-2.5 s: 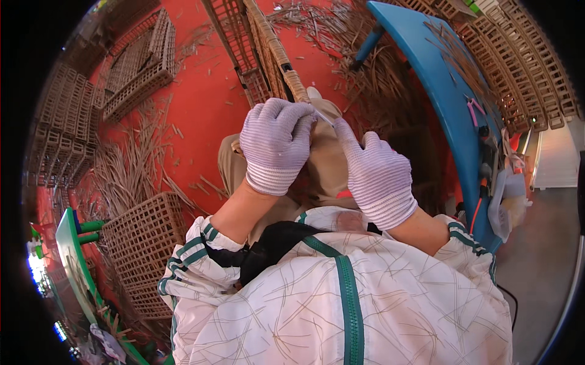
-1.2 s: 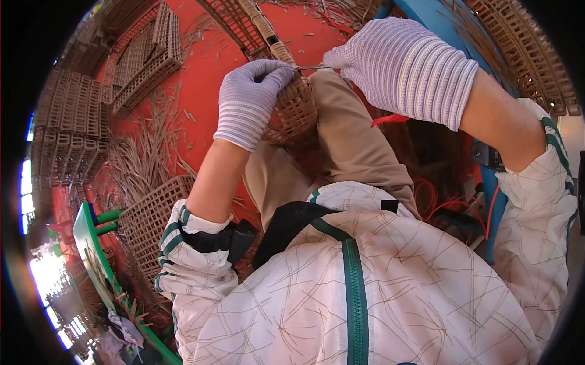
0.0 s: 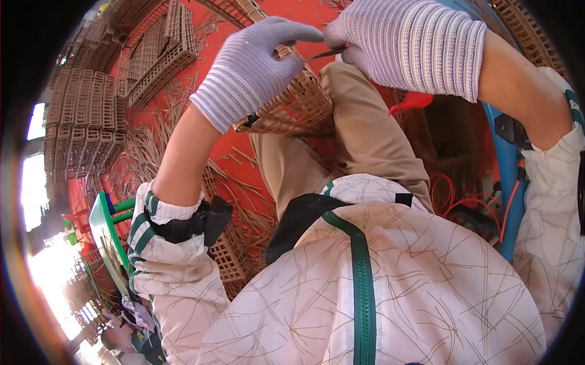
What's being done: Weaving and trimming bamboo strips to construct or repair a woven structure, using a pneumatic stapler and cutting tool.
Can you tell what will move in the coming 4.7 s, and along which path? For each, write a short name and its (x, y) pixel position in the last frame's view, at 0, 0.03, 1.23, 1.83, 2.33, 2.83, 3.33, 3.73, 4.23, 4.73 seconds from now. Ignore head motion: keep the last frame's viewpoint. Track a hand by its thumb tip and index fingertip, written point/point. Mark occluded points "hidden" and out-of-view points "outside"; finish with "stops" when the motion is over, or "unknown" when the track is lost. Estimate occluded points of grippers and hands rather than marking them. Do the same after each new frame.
rectangular woven basket: (288, 91) (289, 93) (295, 77) (285, 75) (292, 81) (307, 93) (265, 42) (267, 37) (276, 36) (322, 75)
metal weaving tool with red cloth: (343, 50) (340, 51) (262, 20) (237, 34) (267, 38) (248, 31) (324, 134) (329, 136) (305, 126) (259, 74)
left hand: (297, 52)/(310, 29) (304, 56)/(319, 32) (262, 16)/(285, 17) (236, 29)/(255, 25) (258, 29)/(269, 26) (286, 59)/(286, 46) (316, 109)/(327, 97) (321, 110)/(332, 102) (315, 73)/(316, 62) (297, 49)/(293, 41)
right hand: (373, 58)/(375, 53) (371, 58)/(374, 54) (315, 66)/(318, 56) (312, 60)/(320, 63) (314, 61)/(320, 65) (326, 67)/(326, 67) (330, 71)/(328, 71) (331, 71)/(327, 70) (326, 58)/(324, 65) (319, 57)/(325, 59)

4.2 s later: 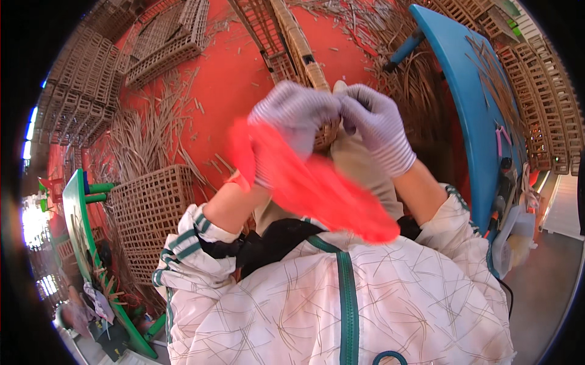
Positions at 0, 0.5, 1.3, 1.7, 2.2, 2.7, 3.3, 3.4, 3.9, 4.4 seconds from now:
rectangular woven basket: (294, 62) (329, 113) (319, 127) (320, 136) (318, 139) (317, 130) (316, 122) (314, 123) (311, 129) (311, 129)
metal weaving tool with red cloth: (306, 164) (269, 99) (260, 94) (267, 96) (266, 101) (268, 84) (261, 74) (257, 76) (257, 80) (257, 81)
left hand: (326, 113)/(331, 104) (314, 84)/(312, 74) (311, 72)/(312, 68) (308, 71)/(307, 64) (309, 76)/(307, 70) (308, 72)/(307, 66) (308, 77)/(308, 72) stops
right hand: (337, 97)/(332, 102) (330, 95)/(335, 96) (331, 94)/(334, 96) (329, 97)/(343, 94) (336, 112)/(337, 106) (325, 88)/(334, 96) (329, 101)/(328, 100) (328, 101)/(326, 101) (323, 104)/(320, 104) (318, 102)/(322, 103)

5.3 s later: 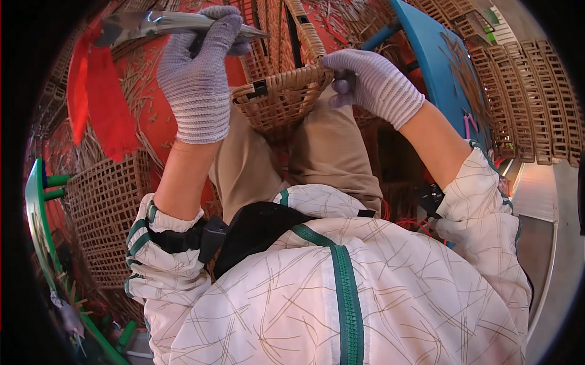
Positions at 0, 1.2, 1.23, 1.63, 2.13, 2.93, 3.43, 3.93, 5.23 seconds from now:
rectangular woven basket: (283, 73) (282, 42) (282, 43) (286, 47) (287, 49) (288, 54) (290, 54) (283, 51) (289, 47)
metal weaving tool with red cloth: (169, 25) (382, 86) (378, 83) (370, 86) (362, 83) (358, 82) (360, 80) (367, 55) (365, 90)
left hand: (229, 16)/(229, 9) (311, 85)/(301, 69) (312, 86)/(300, 71) (310, 91)/(301, 72) (311, 91)/(302, 72) (313, 93)/(301, 75) (317, 97)/(299, 75) (311, 93)/(291, 74) (317, 88)/(293, 79)
right hand: (326, 55)/(327, 63) (397, 102)/(376, 71) (394, 102)/(372, 71) (386, 103)/(364, 79) (379, 101)/(360, 77) (367, 88)/(368, 83) (368, 85)/(370, 78) (361, 69)/(361, 65) (386, 100)/(357, 77)

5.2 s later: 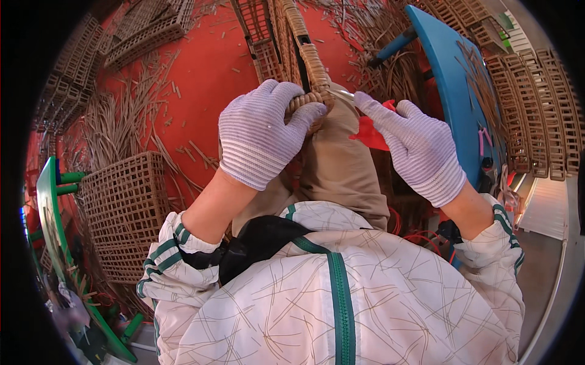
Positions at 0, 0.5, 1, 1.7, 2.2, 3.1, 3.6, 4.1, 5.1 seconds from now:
rectangular woven basket: (291, 66) (289, 67) (289, 65) (305, 83) (270, 47) outside (282, 0) (279, 7) (275, 21)
metal weaving tool with red cloth: (370, 111) (363, 108) (403, 92) (478, 124) (479, 136) stops
left hand: (320, 110)/(296, 99) (308, 105)/(295, 96) (318, 77)/(288, 92) (296, 111)/(288, 88) outside unknown
right hand: (391, 122)/(362, 98) (376, 117)/(346, 90) (406, 102)/(399, 76) (484, 124)/(490, 117) (430, 74)/(429, 64) (299, 14)/outside outside (298, 48)/(314, 18) (303, 5)/(313, 8)

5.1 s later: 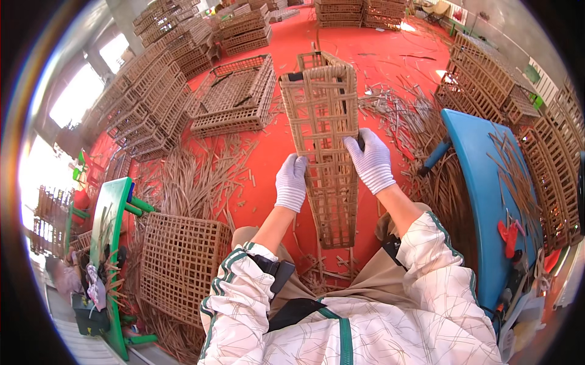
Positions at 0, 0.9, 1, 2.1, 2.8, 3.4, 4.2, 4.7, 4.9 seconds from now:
rectangular woven basket: (327, 151) (345, 137) (346, 137) (378, 177) (385, 168) (351, 178) (341, 181) (316, 182) (320, 186)
left hand: (301, 157)/(302, 159) (336, 74)/(328, 88) (340, 74)/(331, 87) (415, 141)/(408, 135) (411, 133)/(409, 131) (330, 150)/(326, 137) (324, 151)/(322, 148) (249, 168)/(249, 158) (248, 168)/(248, 158)
right hand: (346, 139)/(355, 139) (383, 107)/(378, 121) (385, 109)/(378, 123) (440, 139)/(437, 130) (442, 137)/(439, 129) (413, 140)/(413, 126) (370, 148)/(369, 139) (325, 152)/(325, 142) (280, 165)/(280, 152)

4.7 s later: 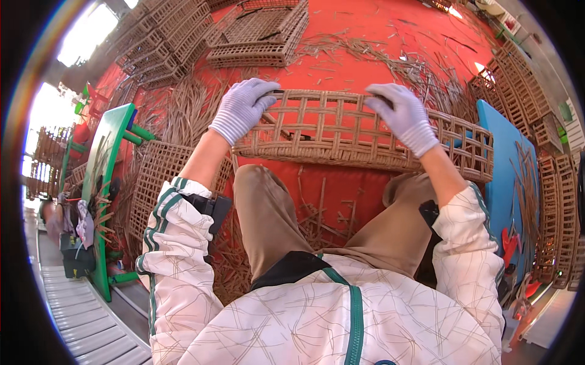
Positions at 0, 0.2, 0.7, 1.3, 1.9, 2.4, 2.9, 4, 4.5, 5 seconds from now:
rectangular woven basket: (352, 130) (354, 135) (351, 134) (340, 133) (342, 133) (347, 134) (392, 135) (376, 124) (393, 121) (399, 117)
left hand: (279, 98)/(280, 88) (276, 99)/(279, 88) (282, 96)/(281, 88) (251, 96)/(254, 87) (251, 92)/(255, 87) (253, 93)/(252, 88) (290, 132)/(289, 120) (350, 139)/(357, 123) (356, 129)/(361, 117) (425, 133)/(432, 119)
right hand: (369, 101)/(371, 92) (315, 102)/(318, 88) (303, 97)/(308, 88) (302, 95)/(307, 86) (300, 93)/(305, 86) (342, 122)/(342, 113) (339, 144)/(351, 127) (382, 141)/(390, 123) (392, 135)/(400, 122) (445, 136)/(452, 125)

